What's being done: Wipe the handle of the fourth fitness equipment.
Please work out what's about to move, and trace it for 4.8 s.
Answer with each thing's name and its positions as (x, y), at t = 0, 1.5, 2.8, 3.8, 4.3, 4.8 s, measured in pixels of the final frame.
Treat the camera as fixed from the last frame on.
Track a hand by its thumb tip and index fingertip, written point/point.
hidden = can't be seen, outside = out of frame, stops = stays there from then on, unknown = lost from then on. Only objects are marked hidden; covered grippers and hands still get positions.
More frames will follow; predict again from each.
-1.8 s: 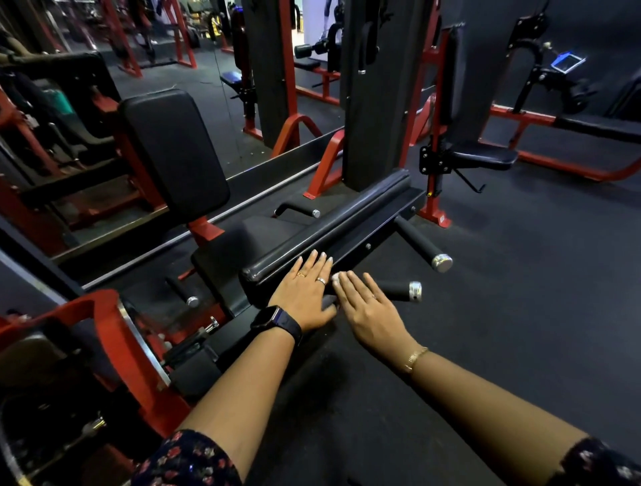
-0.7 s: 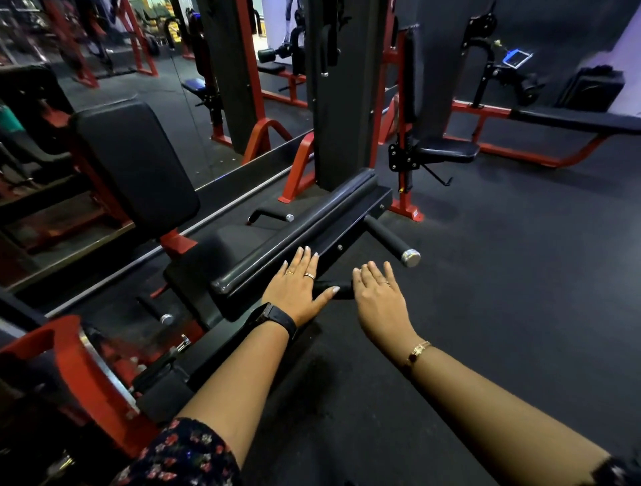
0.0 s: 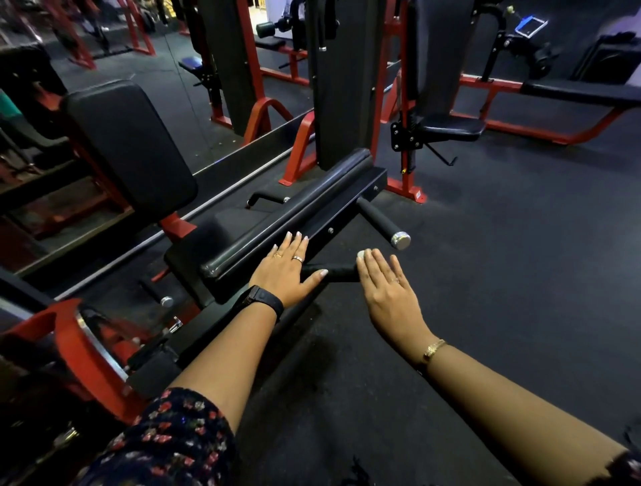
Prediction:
small white wipe: (362, 256) (374, 269) (371, 257) (337, 260) (308, 265) (312, 262)
left hand: (323, 271)/(303, 236) (323, 269)/(303, 234) (323, 269)/(304, 234) (311, 275)/(293, 235) (299, 281)/(294, 237) (293, 283)/(293, 236)
right hand: (382, 283)/(371, 257) (363, 279)/(381, 252) (379, 289)/(374, 258) (350, 290)/(340, 268) (321, 296)/(311, 272) (301, 293)/(299, 270)

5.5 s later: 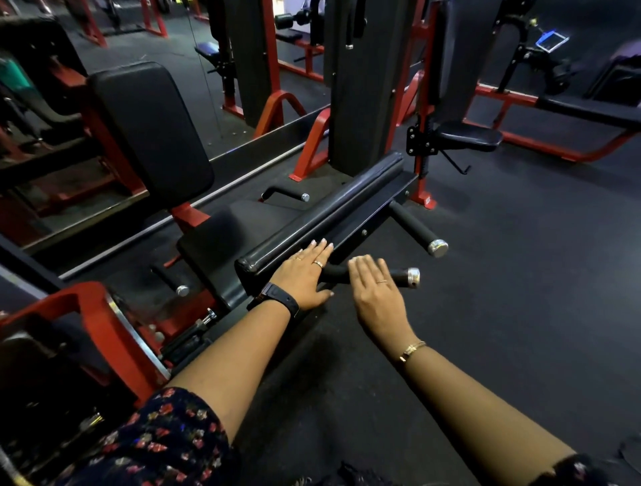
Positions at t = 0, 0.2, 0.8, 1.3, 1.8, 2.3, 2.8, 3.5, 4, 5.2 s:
small white wipe: (355, 260) (364, 260) (392, 262) (369, 282) (347, 300) (369, 296) (394, 297) (393, 276) (392, 260) (367, 261)
right hand: (364, 285)/(361, 265) (399, 278)/(399, 266) (403, 294)/(393, 266) (335, 278)/(336, 253) (348, 293)/(344, 285) (365, 296)/(371, 279) (392, 299)/(391, 279) (373, 270)/(371, 270) (396, 287)/(392, 269) (380, 287)/(372, 266)

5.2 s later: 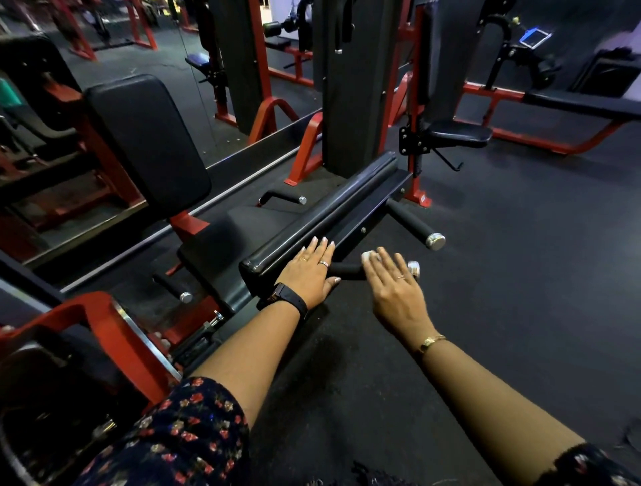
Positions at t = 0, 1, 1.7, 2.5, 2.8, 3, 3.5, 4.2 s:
small white wipe: (368, 257) hidden (404, 257) (403, 260) (417, 276) (415, 269) (412, 264) (407, 256)
left hand: (338, 273)/(330, 237) (339, 274)/(332, 237) (380, 288)/(386, 244) (378, 297)/(388, 246) (379, 298)/(389, 247) (379, 298)/(388, 247) (381, 299)/(387, 247) (382, 293)/(388, 246)
right hand: (382, 281)/(372, 262) (406, 279)/(400, 252) (414, 275)/(409, 245) (407, 287)/(408, 252) (399, 281)/(421, 257) (395, 271)/(415, 254) (399, 267)/(409, 249) (385, 296)/(409, 258)

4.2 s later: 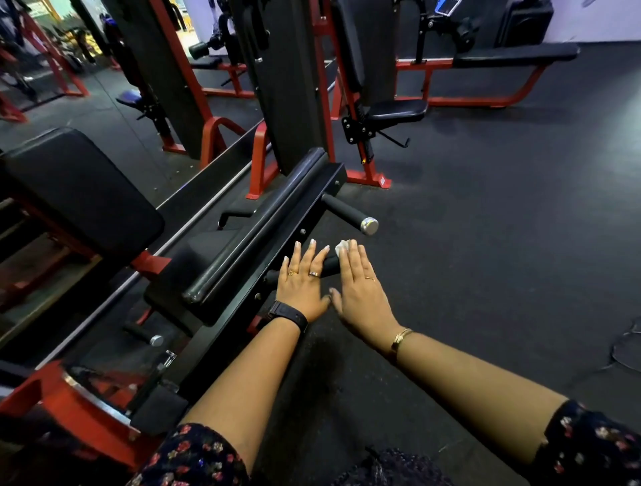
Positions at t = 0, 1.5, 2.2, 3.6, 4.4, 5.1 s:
small white wipe: (342, 248) (354, 259) (337, 250) (280, 273) (289, 265) (297, 259)
left hand: (330, 289)/(323, 242) (330, 293)/(324, 242) (326, 291)/(322, 242) (266, 288)/(264, 251) stops
right hand: (331, 291)/(344, 248) (336, 268)/(354, 245) (341, 262)/(337, 242) (306, 291)/(287, 276) (310, 269)/(312, 270) (313, 281)/(300, 258)

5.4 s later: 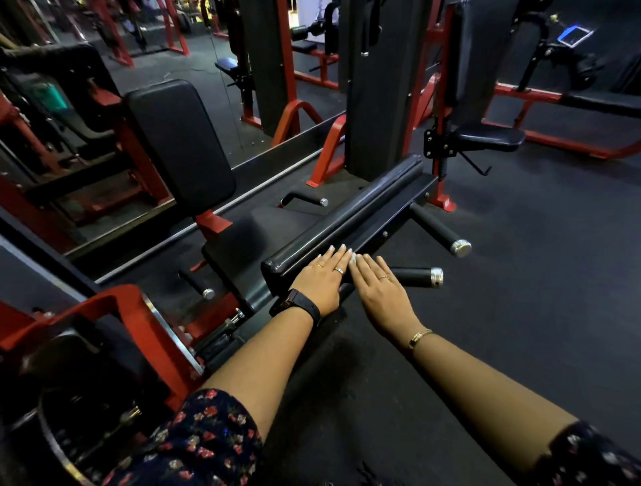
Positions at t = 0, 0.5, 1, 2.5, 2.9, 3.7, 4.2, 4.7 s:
small white wipe: (354, 258) (366, 269) (389, 284) (388, 259) (361, 269) (403, 265) (420, 269) (439, 275)
left hand: (341, 279)/(348, 241) (342, 280)/(349, 241) (341, 279)/(348, 241) (343, 278)/(348, 241) (340, 278)/(348, 241) (338, 281)/(349, 243) (374, 295)/(383, 253) (419, 288)/(432, 242)
right hand: (368, 290)/(356, 262) (399, 291)/(369, 275) (425, 294)/(396, 285) (398, 285)/(391, 264) (390, 293)/(369, 270) (419, 274)/(414, 273) (423, 275)/(418, 271) (428, 287)/(435, 260)

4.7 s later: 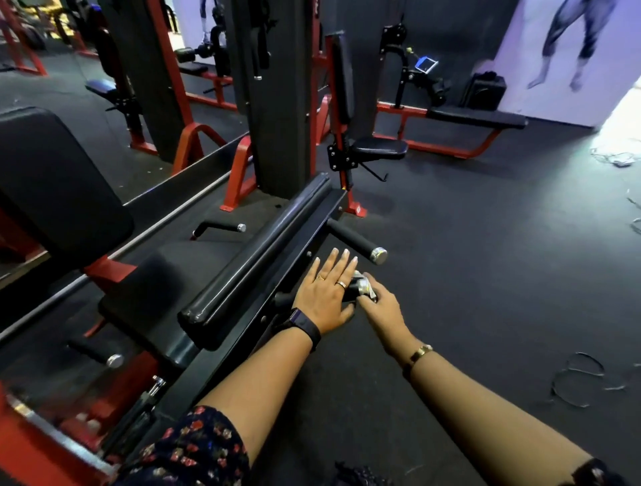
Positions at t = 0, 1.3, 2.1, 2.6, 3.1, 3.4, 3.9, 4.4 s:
small white wipe: (366, 286) (367, 248) (368, 248) (363, 247) (355, 246) (352, 244) (337, 236) (344, 241)
left hand: (350, 301)/(353, 255) (369, 273)/(352, 232) (378, 265)/(357, 232) (380, 262)/(351, 235) (392, 255)/(336, 246) (394, 246)/(342, 231) (374, 243)/(339, 222) (369, 254)/(332, 236)
right hand: (358, 299)/(359, 271) (384, 268)/(365, 255) (388, 260)/(368, 248) (385, 251)/(363, 240) (375, 246)/(351, 242) (370, 243)/(351, 235) (353, 247)/(331, 230) (360, 246)/(344, 235)

